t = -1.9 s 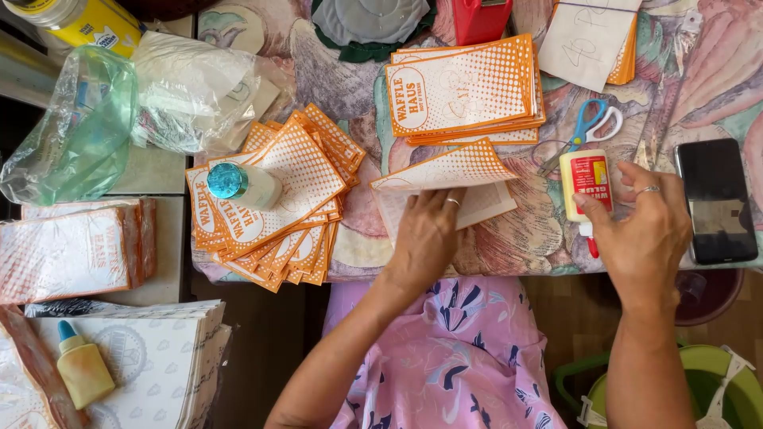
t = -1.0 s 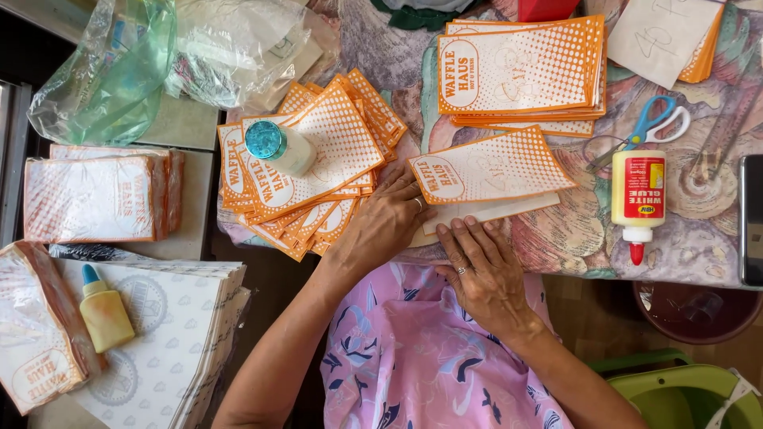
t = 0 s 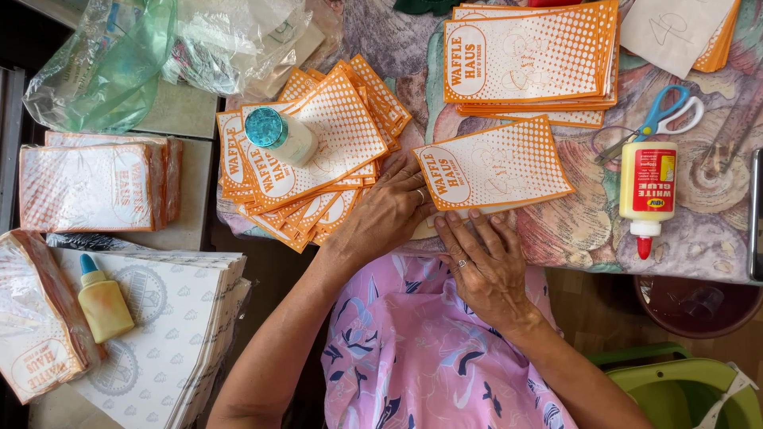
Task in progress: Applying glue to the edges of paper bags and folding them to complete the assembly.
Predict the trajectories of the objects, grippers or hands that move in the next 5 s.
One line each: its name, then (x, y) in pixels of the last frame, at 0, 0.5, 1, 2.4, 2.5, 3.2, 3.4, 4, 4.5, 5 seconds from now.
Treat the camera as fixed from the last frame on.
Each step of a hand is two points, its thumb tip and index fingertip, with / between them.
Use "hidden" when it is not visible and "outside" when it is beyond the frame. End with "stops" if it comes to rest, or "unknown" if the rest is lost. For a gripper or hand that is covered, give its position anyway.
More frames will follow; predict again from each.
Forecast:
orange and white Waffle Haus paper bag: (494, 167) (493, 166) (494, 167) (492, 154) (493, 153) (491, 153) (493, 153) (493, 155) (490, 143) (491, 148)
left hand: (444, 205)/(439, 194) (446, 212)/(440, 193) (443, 211)/(440, 194) (443, 225)/(451, 173) (442, 227)/(450, 174) (442, 227)/(450, 175) (441, 226)/(451, 175) (447, 221)/(450, 170) (447, 222)/(440, 152) (447, 223)/(437, 151)
right hand: (441, 253)/(436, 220) (443, 251)/(436, 220) (443, 251)/(438, 221) (445, 254)/(442, 220) (445, 261)/(444, 222) (465, 259)/(474, 214) (443, 270)/(443, 221) (476, 268)/(488, 214) (519, 244)/(558, 201) (474, 255)/(486, 214)

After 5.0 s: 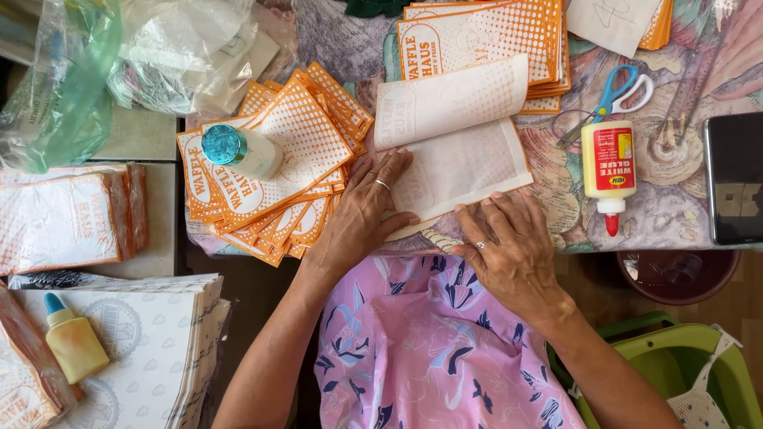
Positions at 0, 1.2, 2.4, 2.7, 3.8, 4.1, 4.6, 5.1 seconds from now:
white glue bottle with red label: (609, 167) (609, 167) (602, 142) (574, 139) (557, 190) (484, 207) (455, 201) (608, 158)
orange and white Waffle Haus paper bag: (453, 141) (442, 132) (438, 136) (438, 135) (432, 134) (434, 136) (434, 131) (445, 139)
left hand: (420, 220)/(402, 149) (412, 219)/(417, 141) (489, 187)/(476, 131) (492, 195)/(478, 130) (469, 170)/(473, 139) (461, 148)/(470, 150) (455, 133)/(463, 164) (456, 136)/(429, 48)
right hand: (448, 249)/(456, 206) (507, 227)/(522, 182) (586, 155)/(618, 131) (562, 146)/(593, 130) (549, 199)/(571, 189) (476, 222)/(501, 202) (454, 212)/(474, 192) (615, 155)/(662, 119)

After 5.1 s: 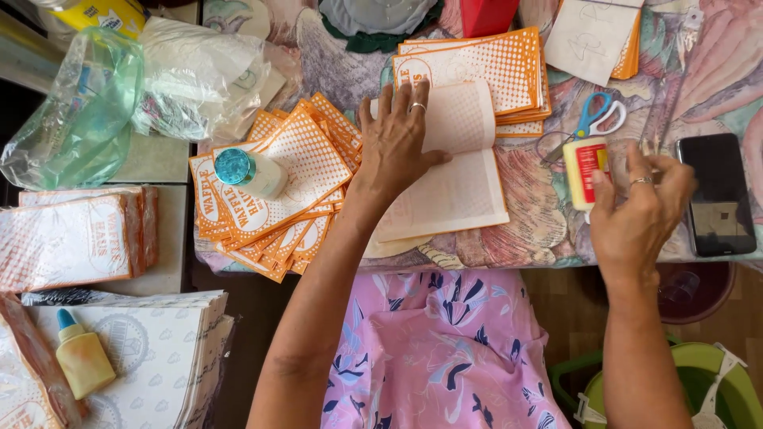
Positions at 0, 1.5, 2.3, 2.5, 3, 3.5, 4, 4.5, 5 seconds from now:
small bottle with teal cap: (250, 172) (250, 172) (250, 172) (250, 172) (250, 172) (250, 172) (250, 172) (250, 172) (115, 209)
orange and white Waffle Haus paper bag: (439, 161) (437, 186) (436, 188) (437, 188) (438, 189) (431, 193) (440, 188) (425, 221) (296, 164)
left hand: (449, 159)/(423, 80) (406, 233)/(412, 228) (393, 238)/(394, 226) (393, 238)/(392, 224) (397, 234)/(393, 224) (491, 204)/(480, 156) (476, 232)/(394, 163) (306, 177)/(215, 170) (153, 181)/(6, 232)
right hand: (596, 174)/(635, 141) (500, 213)/(493, 215) (499, 217)/(491, 214) (500, 217)/(491, 214) (503, 222)/(486, 166) (498, 219)/(486, 152) (497, 217)/(486, 149) (423, 273)/(411, 238) (327, 202)/(295, 193)

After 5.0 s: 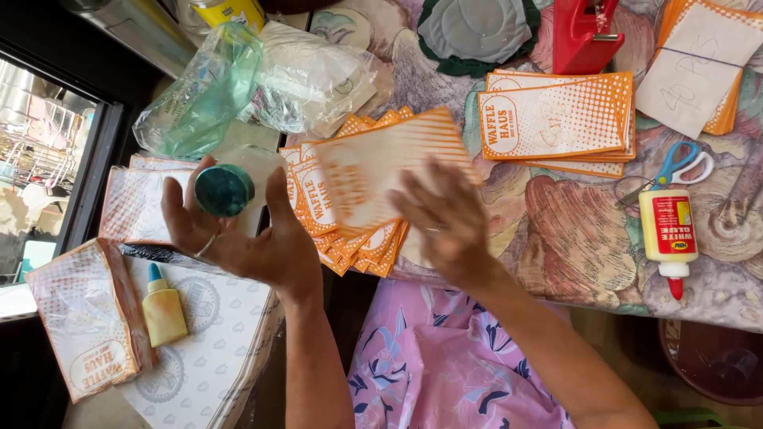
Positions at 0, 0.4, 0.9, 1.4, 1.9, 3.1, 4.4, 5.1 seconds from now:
white glue bottle with red label: (670, 232) (670, 232) (670, 232) (670, 232) (670, 232) (670, 232) (652, 197) (651, 259)
small bottle with teal cap: (236, 185) (339, 172) (345, 174) stops
orange and white Waffle Haus paper bag: (393, 169) (368, 173) stops
orange and white Waffle Haus paper bag: (556, 116) (552, 118) (516, 205) (519, 222) (515, 223) (516, 228) (506, 199) (504, 190)
left hand: (270, 165)/(163, 190) (364, 170)/(297, 147) (512, 238)/(518, 230) (512, 251)/(510, 256) (522, 245)/(510, 245) (539, 269)/(562, 235) (555, 251)/(552, 194) (554, 252)/(551, 195)
right hand: (416, 208)/(386, 196) (504, 165)/(484, 145) (525, 241)/(517, 234) (620, 264)/(602, 246) (615, 257)/(578, 222) (671, 242)/(680, 226) (635, 204)/(673, 196) (642, 270)/(678, 251)

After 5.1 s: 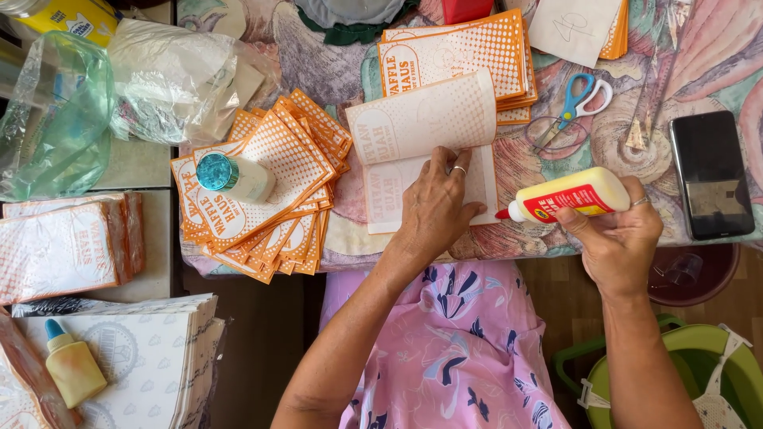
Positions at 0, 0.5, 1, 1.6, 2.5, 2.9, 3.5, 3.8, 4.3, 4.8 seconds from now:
white glue bottle with red label: (569, 198) (511, 217) (434, 217) (581, 180) stops
orange and white Waffle Haus paper bag: (427, 155) (430, 150) (433, 148) (434, 156) (434, 186) stops
left hand: (482, 209)/(468, 152) (470, 178)/(468, 179) (450, 144)/(465, 164) (480, 209)/(467, 192) (392, 229)/(396, 229) (390, 231)/(396, 230) (395, 238)/(394, 226) (406, 231)/(395, 229) (422, 187)/(423, 149) (368, 202)/(368, 163)
right hand: (563, 210)/(594, 184) (505, 231)/(536, 213) (427, 233)/(449, 209) (584, 167)/(611, 144) (495, 218)/(488, 221) (493, 218)/(486, 223) (487, 215)/(488, 208) (493, 222)/(485, 154) (495, 221)/(483, 151) (470, 228)/(448, 170)

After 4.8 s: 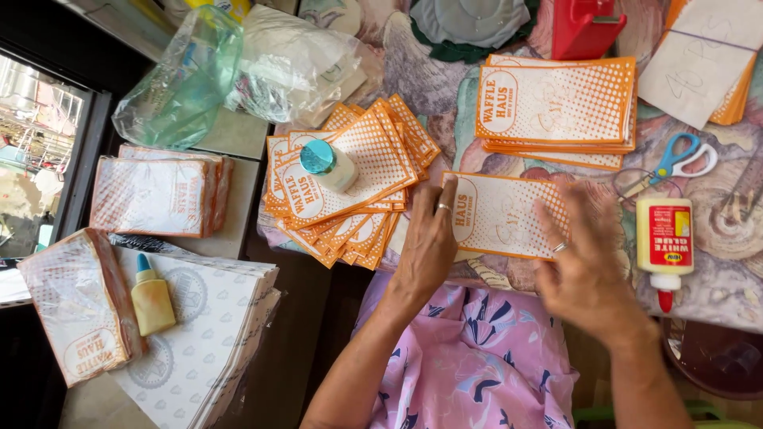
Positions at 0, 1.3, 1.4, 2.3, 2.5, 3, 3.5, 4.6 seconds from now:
white glue bottle with red label: (664, 242) (664, 242) (664, 242) (664, 242) (664, 242) (664, 242) (664, 242) (644, 179)
orange and white Waffle Haus paper bag: (505, 216) (354, 157) stops
orange and white Waffle Haus paper bag: (554, 101) (551, 136) (538, 161) (518, 216) (516, 215) (508, 210) (510, 204) (502, 171)
left hand: (438, 213)/(451, 176) (352, 179)/(306, 177) (411, 202)/(420, 204) (503, 237)/(502, 243) (501, 241)/(496, 241) (576, 310)/(572, 309) (518, 239)/(545, 206) (542, 244)/(544, 177)
right hand: (537, 260)/(536, 200) (571, 158)/(554, 144) (560, 189)/(546, 178) (625, 266)/(619, 234) (622, 268)/(594, 250) (606, 253)/(568, 225) (660, 248)/(725, 218) (624, 185)/(671, 183)

